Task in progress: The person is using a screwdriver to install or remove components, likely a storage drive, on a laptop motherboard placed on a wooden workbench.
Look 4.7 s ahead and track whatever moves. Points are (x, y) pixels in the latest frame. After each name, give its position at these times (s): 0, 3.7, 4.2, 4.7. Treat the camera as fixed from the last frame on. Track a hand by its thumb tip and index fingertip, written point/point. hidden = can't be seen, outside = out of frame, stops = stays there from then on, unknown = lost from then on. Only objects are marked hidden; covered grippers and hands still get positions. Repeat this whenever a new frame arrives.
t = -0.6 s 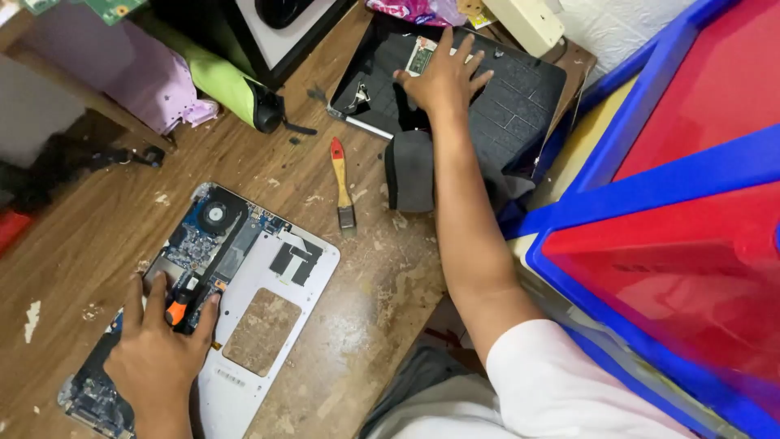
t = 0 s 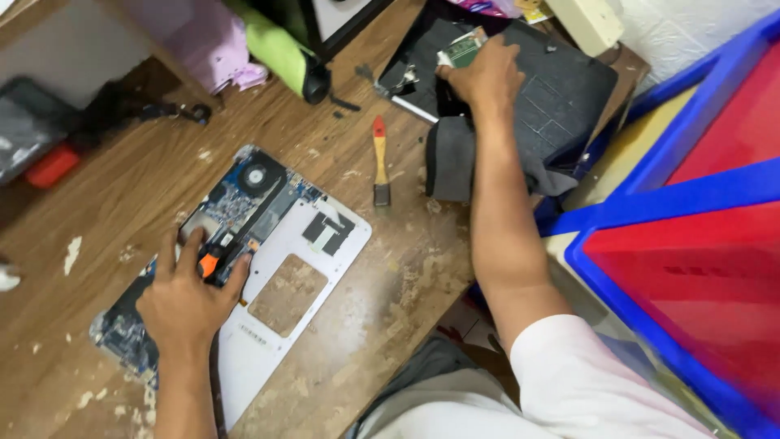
open silver laptop chassis with blue motherboard: (236, 280) (210, 281) (113, 397) outside
green touchpad board with metal frame: (463, 49) outside stops
orange and black screwdriver: (210, 263) hidden hidden (136, 387)
right hand: (437, 69)/(494, 45) (306, 204)/(296, 185) (253, 285)/(241, 274) (225, 342)/(210, 326)

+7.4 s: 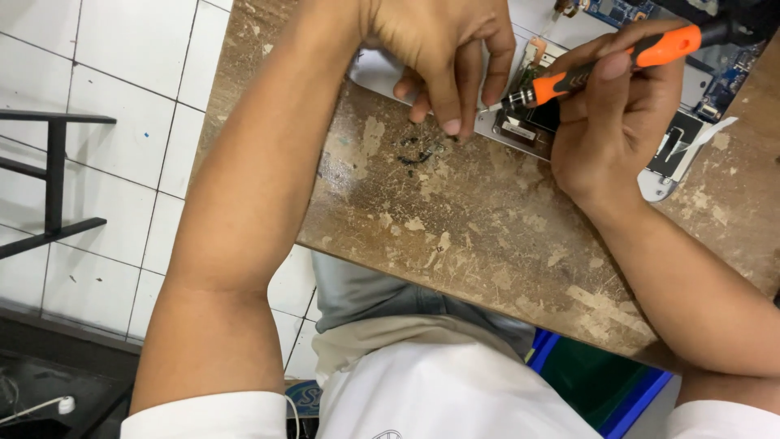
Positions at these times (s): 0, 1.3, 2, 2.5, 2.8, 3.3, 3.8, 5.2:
orange and black screwdriver: (609, 65) (710, 19) (714, 19) (699, 61) (708, 57) outside outside outside
tiny silver screw: (478, 111) (560, 47) (559, 45) (562, 43) (561, 49) hidden hidden hidden
left hand: (460, 131)/(485, 107) (549, 55)/(548, 59) (544, 62)/(546, 63) (554, 54)/(538, 69) (550, 41)/(543, 58) (531, 16)/outside (554, 10)/outside unknown
right hand: (620, 56)/(611, 49) (721, 6)/(706, 3) (723, 7)/(708, 4) (676, 52)/(705, 41) (692, 43)/(701, 33) outside (604, 1)/outside (566, 11)/outside

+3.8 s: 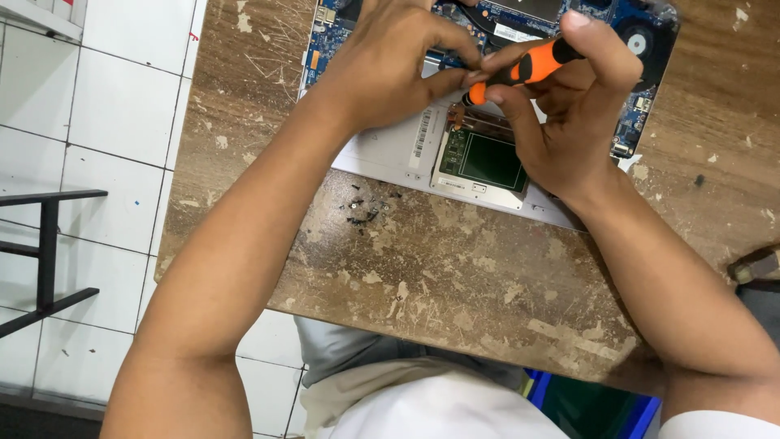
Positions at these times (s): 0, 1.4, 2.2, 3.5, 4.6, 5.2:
orange and black screwdriver: (526, 69) (496, 60) (512, 54) (500, 66) (503, 90) (454, 163)
right hand: (497, 81)/(568, 30) (470, 89)/(522, 18) (469, 93)/(542, 17) (459, 105)/(522, 36) (454, 104)/(560, 42) (425, 183)/(485, 119)

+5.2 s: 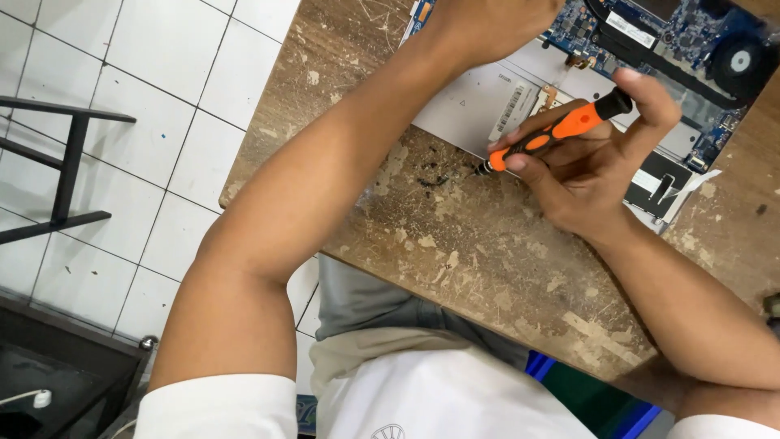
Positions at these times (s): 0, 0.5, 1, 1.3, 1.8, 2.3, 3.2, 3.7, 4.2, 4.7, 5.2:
orange and black screwdriver: (555, 134) (538, 151) (560, 135) (560, 134) (562, 130) (568, 126) (735, 215) outside outside outside outside
tiny silver screw: hidden hidden hidden (458, 179) (466, 176) (468, 172) (523, 198) (594, 214) (622, 221) (631, 224) (773, 262)
right hand: (511, 152)/(612, 92) (498, 170)/(585, 131) (518, 148)/(620, 99) (527, 143)/(619, 90) (526, 139)/(617, 89) (528, 132)/(626, 83) (646, 223)/outside (738, 256)/outside outside (779, 269)/outside outside

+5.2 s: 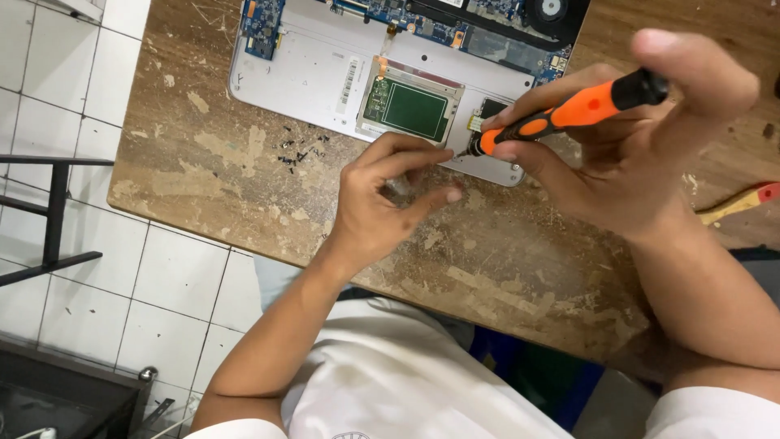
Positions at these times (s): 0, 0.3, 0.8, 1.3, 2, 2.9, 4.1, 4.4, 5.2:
orange and black screwdriver: (563, 117) (474, 127) (463, 134) (460, 139) (462, 137) (459, 134) (449, 147) (450, 145) (444, 150)
left hand: (459, 192)/(451, 157) (437, 190)/(427, 148) (431, 186)/(424, 150) (424, 175)/(417, 135) (470, 136)/(477, 78) (486, 144)/(498, 90) (446, 146)/(478, 84) (386, 129)/(425, 98) (410, 152)/(414, 151)
right hand: (509, 145)/(629, 69) (465, 149)/(477, 92) (456, 151)/(465, 99) (453, 164)/(464, 108) (466, 153)/(465, 110) (464, 161)/(445, 104) (451, 157)/(451, 125) (449, 160)/(444, 120) (445, 170)/(433, 119)

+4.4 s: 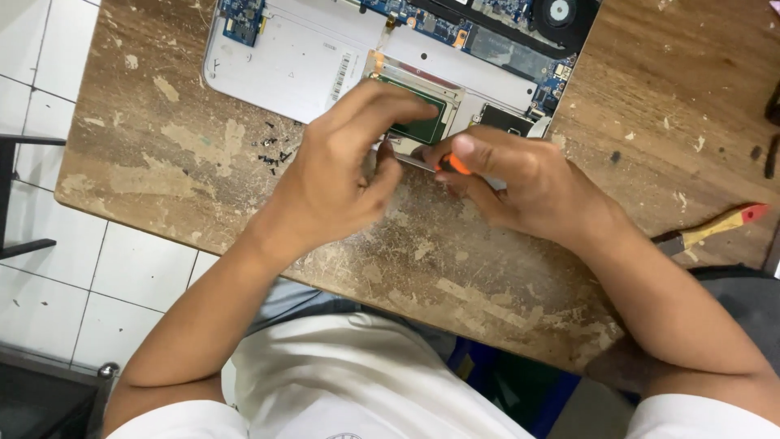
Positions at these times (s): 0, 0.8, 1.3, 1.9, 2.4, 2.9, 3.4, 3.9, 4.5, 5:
open silver laptop chassis with blue motherboard: (407, 43) (407, 43) (407, 43) (407, 43) (409, 45) (408, 44) (413, 41) (415, 19) (414, 23) (411, 5)
green touchpad board with metal frame: (412, 107) (412, 107) (412, 107) (412, 107) (410, 115) (411, 113) (411, 113) (415, 100) (416, 102) (423, 77)
orange and black screwdriver: (455, 162) (445, 164) (532, 96) (503, 169) (623, 11) (611, 41) (600, 71) (573, 142) (610, 164) (604, 176)
left hand: (385, 139)/(430, 109) (406, 162)/(411, 160) (399, 154)/(421, 147) (410, 164)/(423, 150) (418, 171)/(426, 168) (416, 167)/(434, 164) (245, 82)/(189, 18) (212, 44)/(197, 10) (220, 17)/(219, 35) (220, 70)/(227, 56)
right hand: (449, 174)/(456, 141) (444, 183)/(436, 132) (519, 123)/(515, 104) (516, 217)/(524, 172) (597, 13)/(600, 12) outside (585, 95)/(620, 134) (546, 150)/(551, 171) (581, 151)/(564, 135) (570, 150)/(564, 158)

